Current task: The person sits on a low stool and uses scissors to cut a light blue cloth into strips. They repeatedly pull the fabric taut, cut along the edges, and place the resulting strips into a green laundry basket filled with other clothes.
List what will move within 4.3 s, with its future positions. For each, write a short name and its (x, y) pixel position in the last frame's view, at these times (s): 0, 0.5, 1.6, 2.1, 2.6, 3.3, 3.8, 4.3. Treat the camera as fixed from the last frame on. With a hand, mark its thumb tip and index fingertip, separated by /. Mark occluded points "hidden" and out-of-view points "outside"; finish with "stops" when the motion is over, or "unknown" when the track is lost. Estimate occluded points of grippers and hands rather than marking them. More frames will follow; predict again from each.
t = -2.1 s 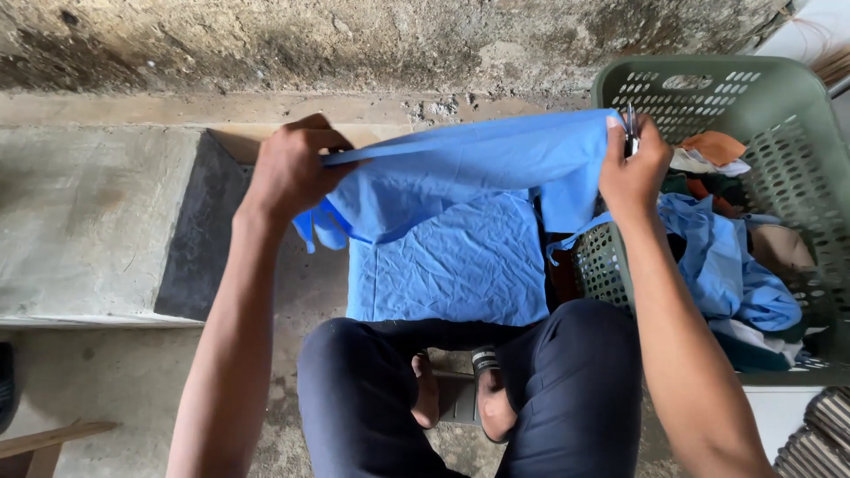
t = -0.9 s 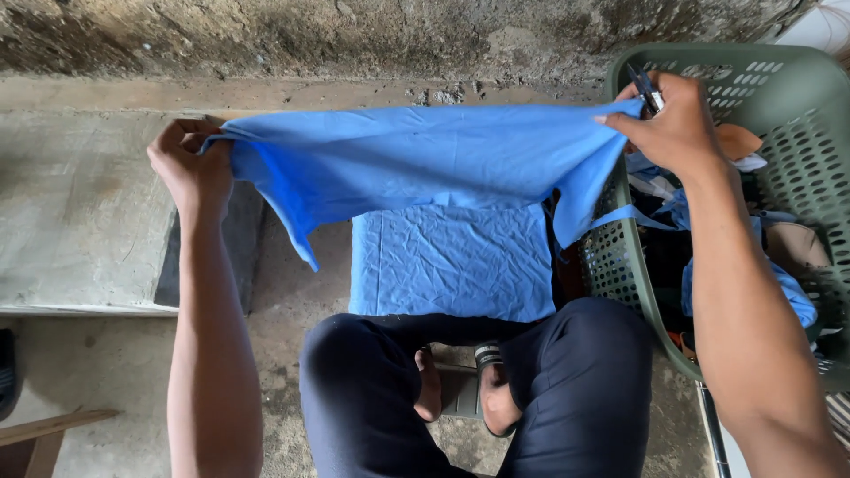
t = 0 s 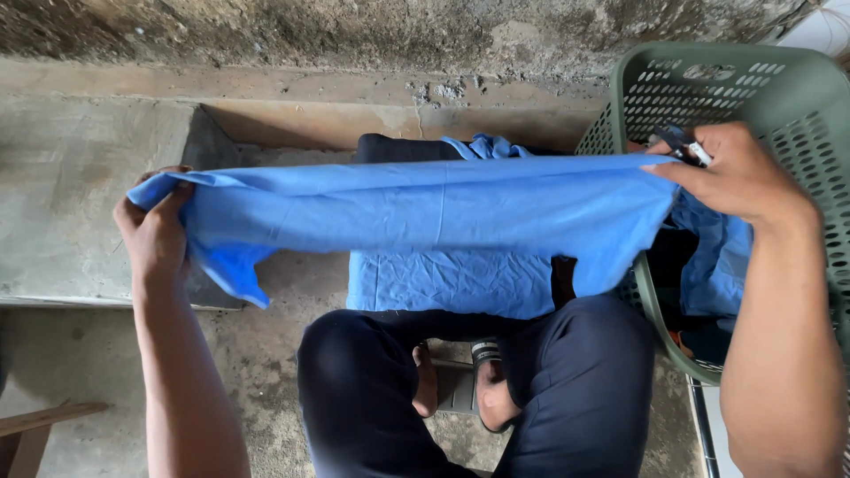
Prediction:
black thread snips scissors: (687, 147) (655, 116) (567, 257) (571, 242) (565, 249) (582, 234) (570, 298) (574, 292)
wide light blue cloth piece: (432, 206) (414, 187) (452, 226) (455, 219) (453, 217) (462, 216) (455, 237) (455, 244)
left hand: (190, 185)/(188, 175) (207, 182)/(206, 173) (327, 286)/(308, 271) (349, 289)/(346, 271) (353, 287)/(347, 279) (377, 276)/(371, 254) (321, 300)/(321, 280) (319, 308)/(319, 296)
right hand: (651, 164)/(649, 155) (625, 126)/(628, 119) (558, 263)/(555, 256) (560, 244)/(556, 239) (549, 247)/(549, 242) (571, 228)/(570, 226) (558, 292)/(556, 286) (569, 297)/(570, 295)

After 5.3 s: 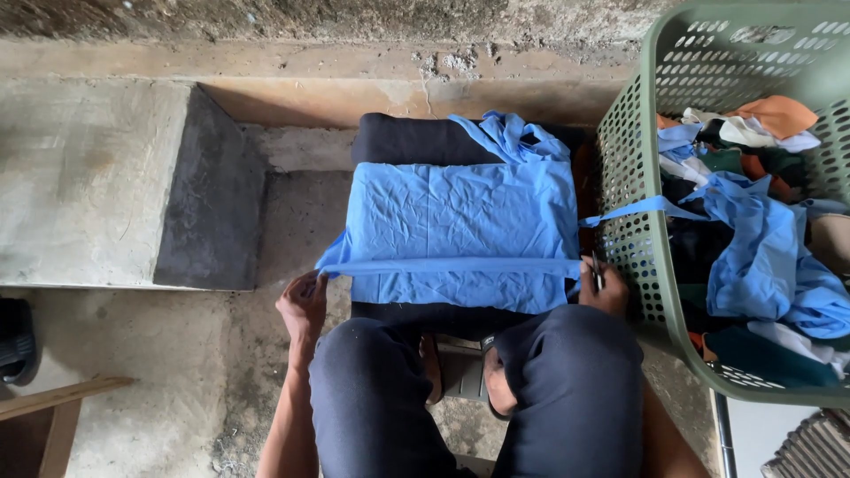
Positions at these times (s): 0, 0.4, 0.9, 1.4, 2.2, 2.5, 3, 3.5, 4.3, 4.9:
black thread snips scissors: (596, 272) (601, 282) (591, 291) (589, 293) (753, 179) outside outside (769, 213) outside outside
wide light blue cloth piece: (462, 220) (458, 222) (462, 235) (465, 235) (524, 263) stops
long light blue cloth piece: (754, 246) (754, 246) (754, 246) (754, 246) (764, 263) (732, 207) (736, 229) (707, 186) (741, 152) (672, 164)
left hand: (324, 273)/(320, 278) (326, 280)/(325, 292) (335, 280)/(333, 293) (349, 285)/(342, 284) (406, 190)/(403, 185) (509, 175)/(503, 162) (782, 148)/(766, 166) (777, 82)/(738, 122) (682, 11)/(689, 11) outside
right hand: (584, 264)/(582, 258) (586, 274)/(587, 280) (564, 286)/(579, 288) (567, 284)/(580, 293) (720, 185)/(723, 177) outside (838, 69)/outside (714, 190)/(720, 186) outside outside

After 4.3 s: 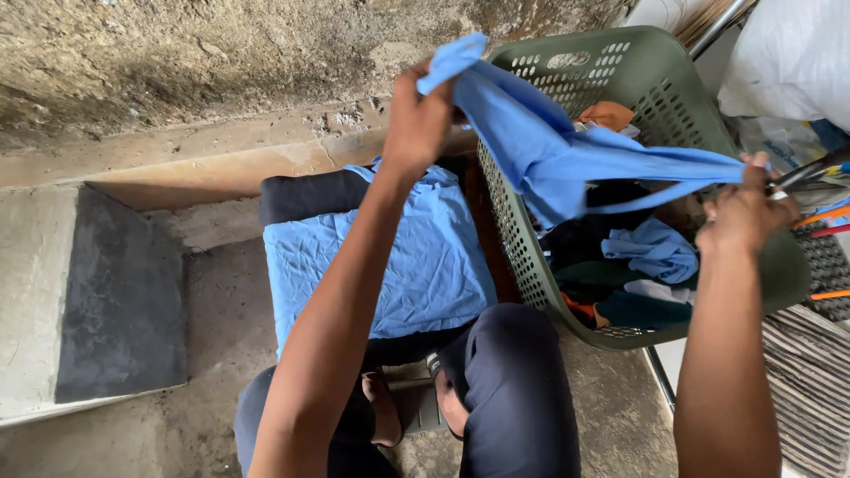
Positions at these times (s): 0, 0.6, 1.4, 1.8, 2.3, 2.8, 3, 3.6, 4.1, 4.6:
black thread snips scissors: (776, 190) (732, 174) (638, 140) (459, 89) (453, 167) (447, 192) (444, 196) (437, 203) (447, 195) (448, 197)
long light blue cloth piece: (558, 153) (515, 172) (451, 249) (387, 239) (348, 230) (361, 260) (363, 267) (369, 282) (354, 298) (347, 306)
left hand: (455, 62)/(468, 60) (300, 48)/(318, 65) (277, 156)/(254, 146) (385, 216)/(368, 215) (320, 200)/(310, 207) (374, 239)/(360, 239) (381, 256)/(366, 250) (400, 239)/(395, 235) (389, 235)/(384, 217) (386, 235)/(384, 218)
right hand: (764, 159)/(774, 187) (811, 213)/(821, 232) (576, 118)/(586, 136) (393, 82)/(415, 114) (400, 163)/(400, 157) (396, 200)/(396, 180) (390, 209)/(390, 185) (384, 221)/(380, 195) (391, 217)/(399, 177) (400, 216)/(396, 187)

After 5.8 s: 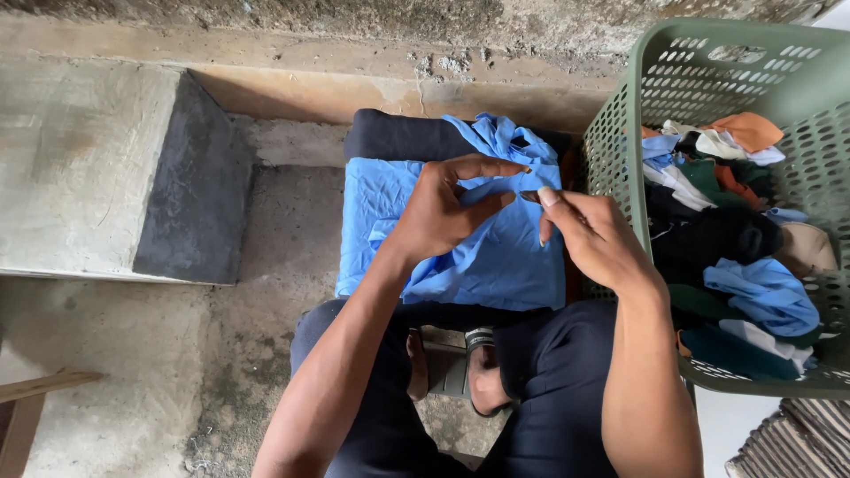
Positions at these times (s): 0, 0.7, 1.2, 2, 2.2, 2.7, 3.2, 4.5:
black thread snips scissors: (538, 198) (536, 195) (534, 202) (532, 202) (532, 202) (583, 183) (666, 40) (503, 171)
long light blue cloth piece: (436, 270) (436, 272) (436, 272) (435, 273) (435, 273) (433, 270) (419, 260) (442, 235)
thin light blue fabric strip: hidden hidden hidden hidden hidden (539, 184) (578, 92) (504, 139)
left hand: (512, 193)/(521, 167) (517, 196)/(529, 170) (518, 201)/(532, 174) (519, 203)/(533, 174) (519, 202)/(533, 173) (513, 197)/(524, 165) (467, 162)/(464, 128) (465, 137)/(454, 117)
right hand: (549, 191)/(545, 238) (539, 185)/(543, 233) (536, 186)/(546, 237) (536, 184)/(555, 237) (535, 181)/(557, 238) (531, 206)/(543, 162) (614, 52)/(603, 60) (464, 175)/(473, 184)

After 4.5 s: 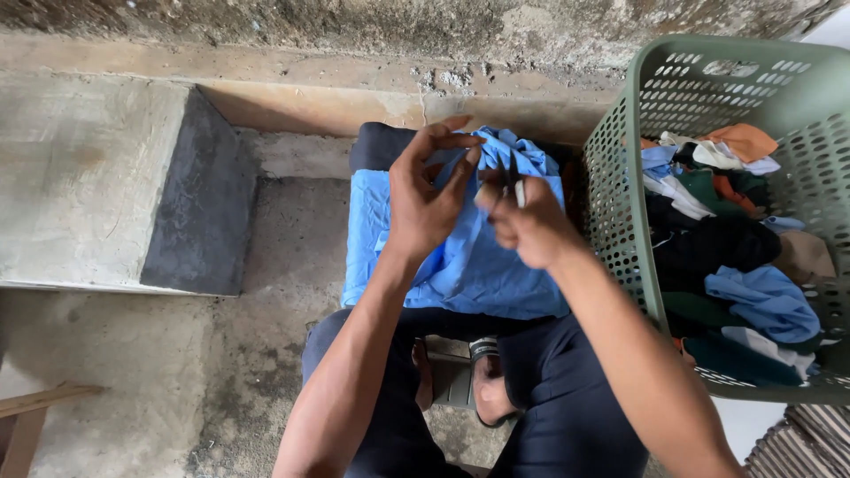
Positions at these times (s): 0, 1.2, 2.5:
black thread snips scissors: (513, 183) hidden (562, 202)
long light blue cloth piece: (454, 246) (612, 142) (482, 256)
left hand: (477, 151)/(466, 132) (467, 190)/(454, 204) (514, 247)/(511, 237)
right hand: (475, 187)/(483, 196) outside/(840, 48) (518, 222)/(528, 227)

